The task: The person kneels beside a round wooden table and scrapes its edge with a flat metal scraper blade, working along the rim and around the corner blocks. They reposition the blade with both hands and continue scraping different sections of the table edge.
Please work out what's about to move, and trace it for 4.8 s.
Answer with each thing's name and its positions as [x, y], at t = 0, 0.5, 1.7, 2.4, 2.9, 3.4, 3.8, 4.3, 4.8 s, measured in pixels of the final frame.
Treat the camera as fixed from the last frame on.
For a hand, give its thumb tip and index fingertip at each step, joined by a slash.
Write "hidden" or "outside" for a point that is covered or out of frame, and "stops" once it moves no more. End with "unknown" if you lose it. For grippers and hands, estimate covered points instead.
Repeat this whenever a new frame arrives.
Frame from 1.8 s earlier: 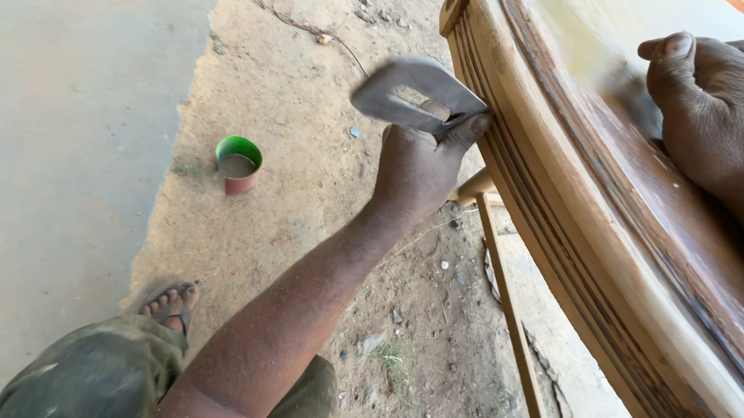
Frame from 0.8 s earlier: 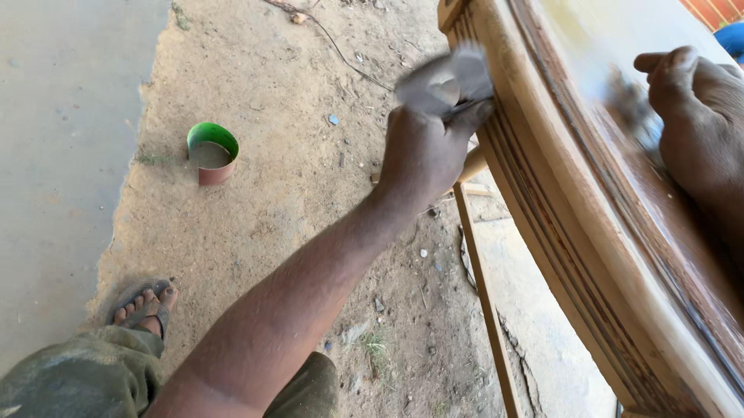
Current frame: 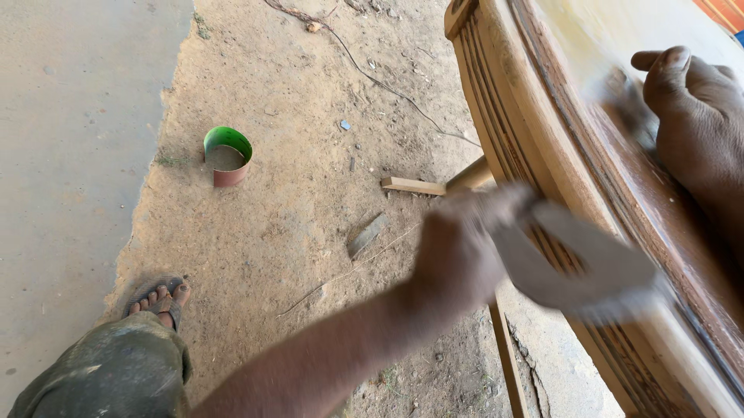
flat slotted metal scraper blade: [570, 258] [468, 56] [553, 149] outside outside outside [520, 73] [633, 345] [446, 68]
left hand: [531, 204]/[537, 192] [496, 94]/[470, 119] [506, 146]/[502, 134] [476, 47]/[469, 48] [476, 49]/[467, 49] [472, 56]/[472, 48] [496, 121]/[485, 118] [585, 283]/[575, 282] [492, 124]/[480, 129]
right hand: [676, 52]/[642, 69] [694, 52]/[653, 74] [684, 47]/[659, 58] [702, 74]/[691, 87] unknown

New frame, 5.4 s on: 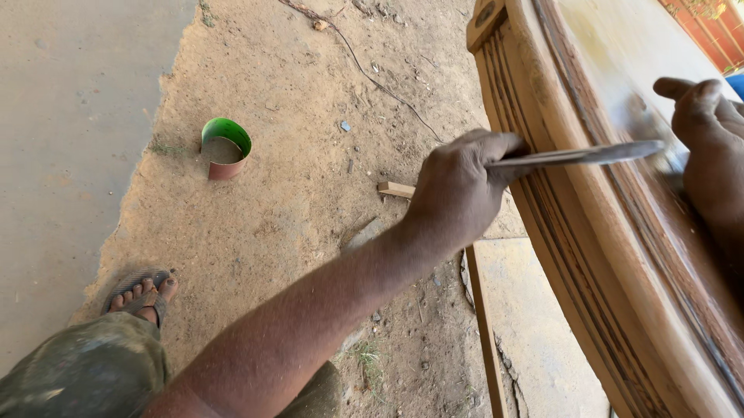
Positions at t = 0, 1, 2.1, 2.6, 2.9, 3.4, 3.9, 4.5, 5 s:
flat slotted metal scraper blade: [575, 156] [470, 87] [545, 241] [486, 99] [486, 85] [569, 255] [525, 127] outside [462, 249]
left hand: [523, 159]/[513, 148] [508, 161]/[494, 161] [530, 246]/[517, 228] [494, 150]/[478, 151] [490, 134]/[480, 127] [535, 195]/[528, 186] [504, 180]/[488, 173] [587, 407]/[620, 382] [532, 282]/[512, 280]
right hand: [705, 75]/[662, 84] [712, 86]/[665, 92] [681, 76]/[642, 74] [681, 81]/[647, 79] [681, 78]/[649, 76] [683, 74]/[643, 73] [676, 78]/[643, 74] [656, 61]/[636, 64] [665, 95]/[664, 69]

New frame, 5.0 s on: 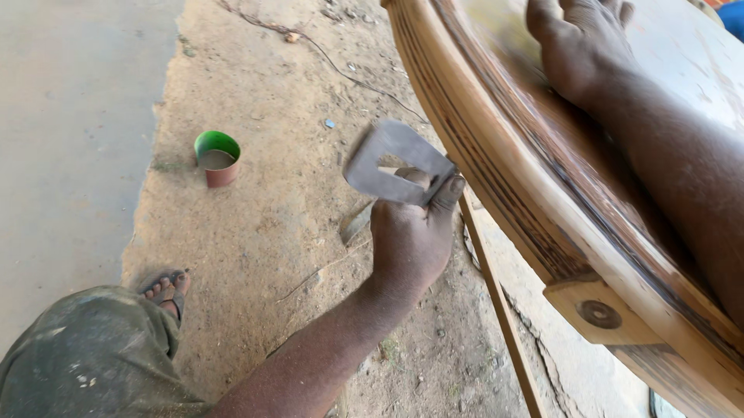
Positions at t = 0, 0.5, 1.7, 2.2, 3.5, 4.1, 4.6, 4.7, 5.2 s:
flat slotted metal scraper blade: [401, 166] [456, 352] [296, 347] [409, 315] [433, 307] [397, 259] [449, 307] [457, 314] [409, 250]
left hand: [462, 179]/[453, 187] [474, 293]/[479, 283] [334, 344]/[357, 331] [357, 345]/[406, 297] [389, 282]/[431, 270] [366, 261]/[409, 227] [411, 292]/[457, 272] [407, 282]/[439, 257] [360, 236]/[395, 219]

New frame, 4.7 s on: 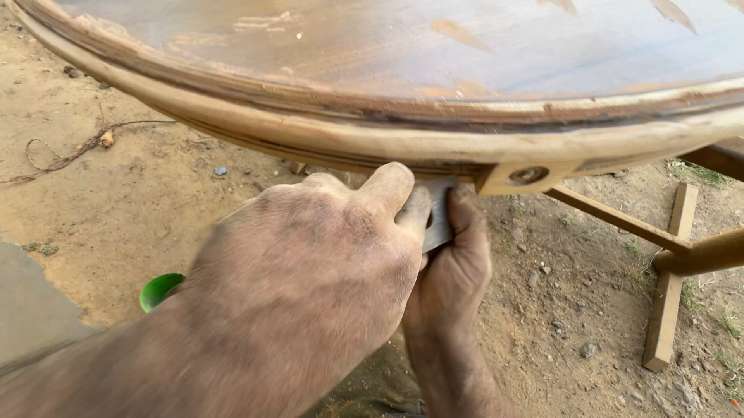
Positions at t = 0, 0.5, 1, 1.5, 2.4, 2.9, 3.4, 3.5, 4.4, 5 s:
flat slotted metal scraper blade: [428, 223] [347, 219] [388, 224] [261, 207] [309, 218] [392, 212] [263, 211] [324, 225] [400, 206] [296, 184]
left hand: [367, 249]/[370, 202] [301, 253]/[312, 210] [356, 260]/[373, 204] [266, 261]/[269, 205] [284, 252]/[292, 188] [366, 251]/[400, 182] [264, 268]/[252, 214] [298, 262]/[300, 202] [358, 234]/[385, 186] [275, 227]/[276, 185]
right hand: [463, 206]/[439, 194] [410, 197]/[380, 210] [456, 204]/[429, 211] [342, 174]/[314, 183] [378, 186]/[353, 197] [463, 192]/[438, 190] [358, 178]/[328, 195] [394, 193]/[365, 204] [474, 188]/[428, 187] [359, 160]/[323, 186]

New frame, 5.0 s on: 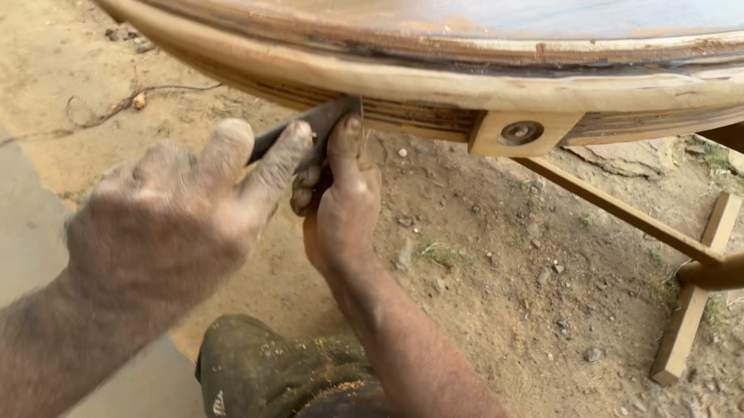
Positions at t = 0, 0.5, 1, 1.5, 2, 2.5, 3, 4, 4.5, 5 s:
flat slotted metal scraper blade: [291, 139] [368, 236] [305, 219] [210, 120] outside outside outside outside outside outside
left hand: [267, 180]/[270, 139] [324, 246]/[328, 204] [274, 215]/[296, 185] [203, 131]/[234, 128] [172, 8]/[186, 12] outside outside [172, 5]/[183, 6] outside outside
right hand: [356, 120]/[320, 146] [384, 177]/[371, 180] [339, 147]/[337, 173] outside outside outside outside unknown

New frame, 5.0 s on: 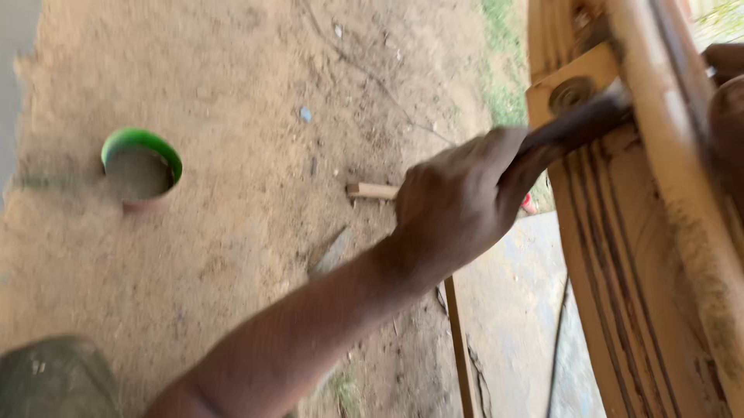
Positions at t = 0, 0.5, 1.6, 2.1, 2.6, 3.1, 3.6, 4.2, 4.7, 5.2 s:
flat slotted metal scraper blade: [564, 134] [525, 147] outside outside outside outside outside outside outside outside
left hand: [535, 157]/[518, 151] [503, 173]/[488, 161] outside outside outside outside outside outside outside outside
right hand: [696, 86]/[708, 48] [693, 71]/[705, 30] outside outside outside outside outside outside outside outside

